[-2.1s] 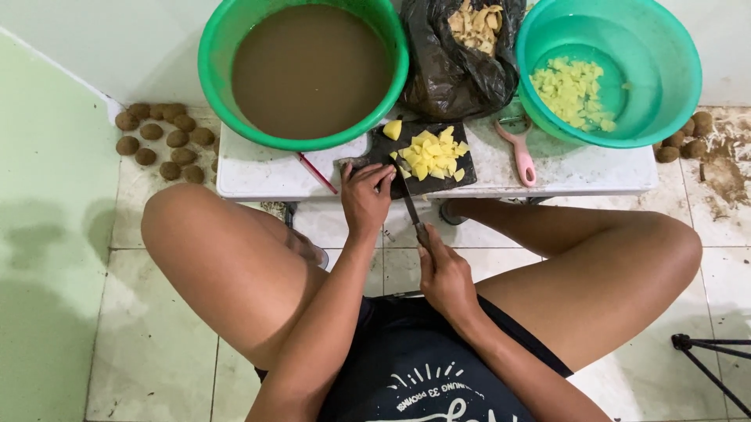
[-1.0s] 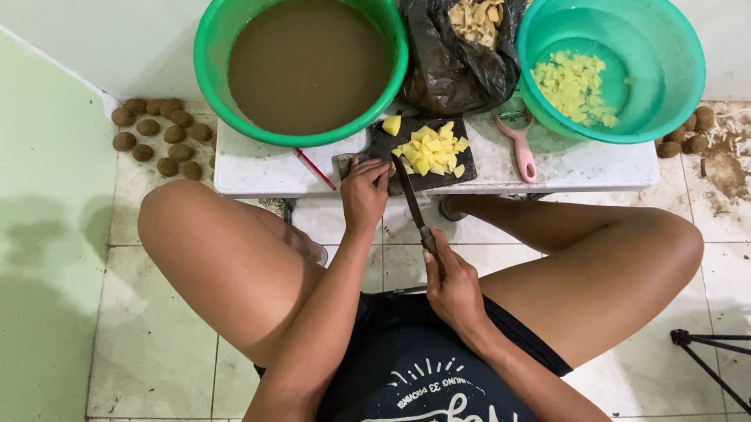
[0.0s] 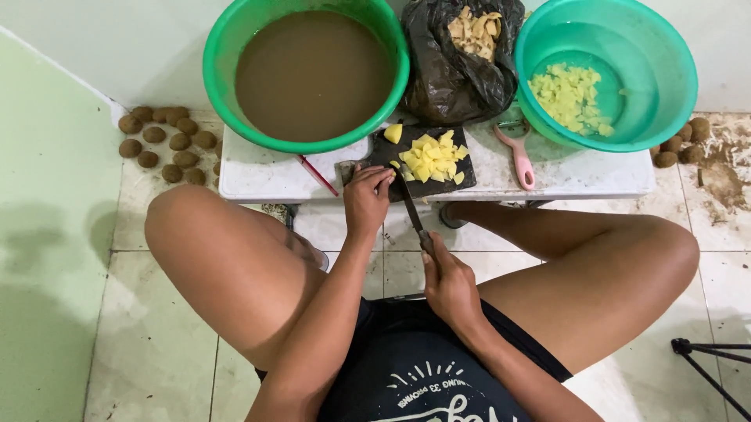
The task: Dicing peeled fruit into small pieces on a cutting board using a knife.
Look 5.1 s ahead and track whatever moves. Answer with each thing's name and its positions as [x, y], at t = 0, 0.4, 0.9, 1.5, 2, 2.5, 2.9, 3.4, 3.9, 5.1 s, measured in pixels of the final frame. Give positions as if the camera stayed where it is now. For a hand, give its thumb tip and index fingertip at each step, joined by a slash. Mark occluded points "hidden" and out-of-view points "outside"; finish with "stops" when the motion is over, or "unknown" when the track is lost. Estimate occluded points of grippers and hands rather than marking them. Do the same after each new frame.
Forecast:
kitchen knife with dark blade: [414, 216] [421, 217] [415, 213] [415, 212] [409, 211] [422, 211] [416, 211] [411, 210] [406, 203] [416, 215]
right hand: [427, 256]/[432, 229] [433, 260]/[439, 232] [428, 258]/[432, 230] [425, 256]/[432, 227] [417, 248]/[422, 219] [435, 253]/[440, 226] [430, 257]/[435, 228] [425, 252]/[428, 224] [416, 242]/[421, 214] [430, 258]/[434, 230]

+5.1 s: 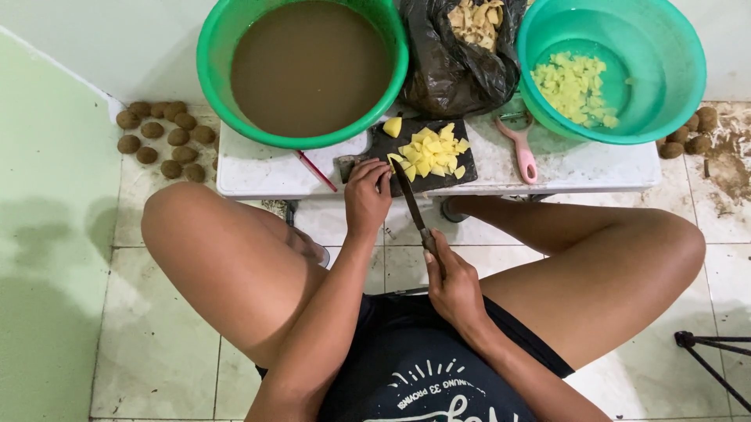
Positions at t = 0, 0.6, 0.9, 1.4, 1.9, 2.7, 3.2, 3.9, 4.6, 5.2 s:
kitchen knife with dark blade: [415, 211] [420, 222] [417, 215] [416, 214] [412, 211] [421, 223] [416, 218] [427, 200] [440, 207] [433, 202]
peeled yellow potato wedge: [392, 127] [392, 127] [392, 127] [392, 127] [392, 127] [392, 127] [392, 127] [392, 127] [386, 169] [393, 171]
left hand: [388, 170]/[388, 166] [386, 172]/[388, 165] [384, 172]/[386, 166] [385, 170]/[386, 164] [384, 171]/[386, 166] [384, 170]/[386, 165] [372, 168]/[380, 160] [375, 169]/[377, 150] [392, 172]/[390, 156] [389, 182]/[398, 153]
right hand: [430, 255]/[435, 227] [436, 264]/[441, 234] [434, 261]/[438, 232] [429, 258]/[435, 228] [423, 250]/[428, 223] [435, 269]/[440, 242] [432, 262]/[435, 235] [440, 247]/[446, 217] [456, 255]/[461, 227] [449, 249]/[454, 221]

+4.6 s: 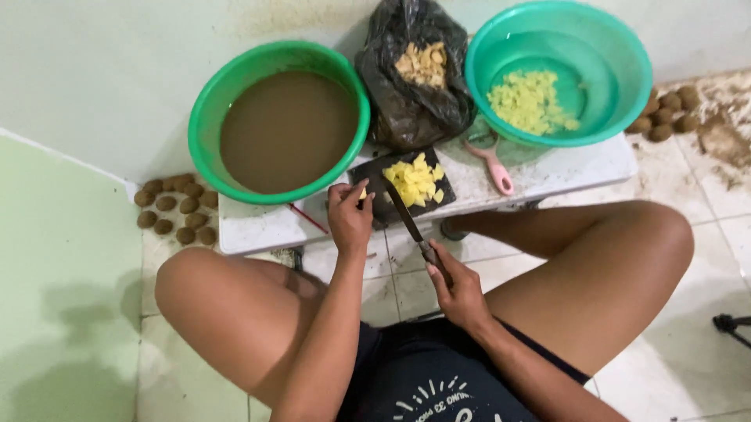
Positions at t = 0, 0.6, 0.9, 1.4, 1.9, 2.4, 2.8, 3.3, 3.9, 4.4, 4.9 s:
kitchen knife with dark blade: [411, 224] [405, 219] [399, 220] [399, 222] [412, 212] [398, 221] [399, 220] [393, 222] [391, 223] [391, 223] [388, 216]
right hand: [430, 268]/[433, 241] [425, 264]/[427, 236] [413, 261]/[419, 241] [407, 267]/[415, 263] [414, 253]/[422, 266] [409, 258]/[413, 266] [411, 257]/[413, 257] [405, 258]/[406, 261] [402, 259]/[406, 263] [401, 259]/[405, 262] [398, 248]/[403, 254]

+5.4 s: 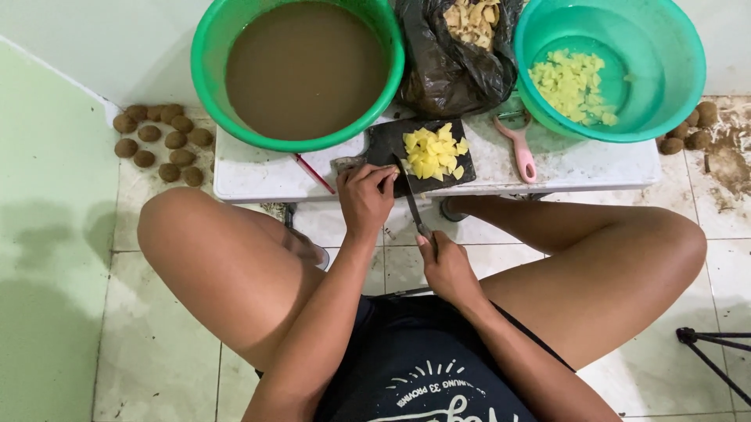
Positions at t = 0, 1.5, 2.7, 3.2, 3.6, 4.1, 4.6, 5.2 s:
right hand: [419, 237]/[424, 250] [409, 227]/[418, 237] [436, 249]/[425, 259] [439, 248]/[428, 254] [430, 245]/[427, 256] [431, 248]/[431, 250] [423, 247]/[426, 245] [414, 231]/[419, 232]

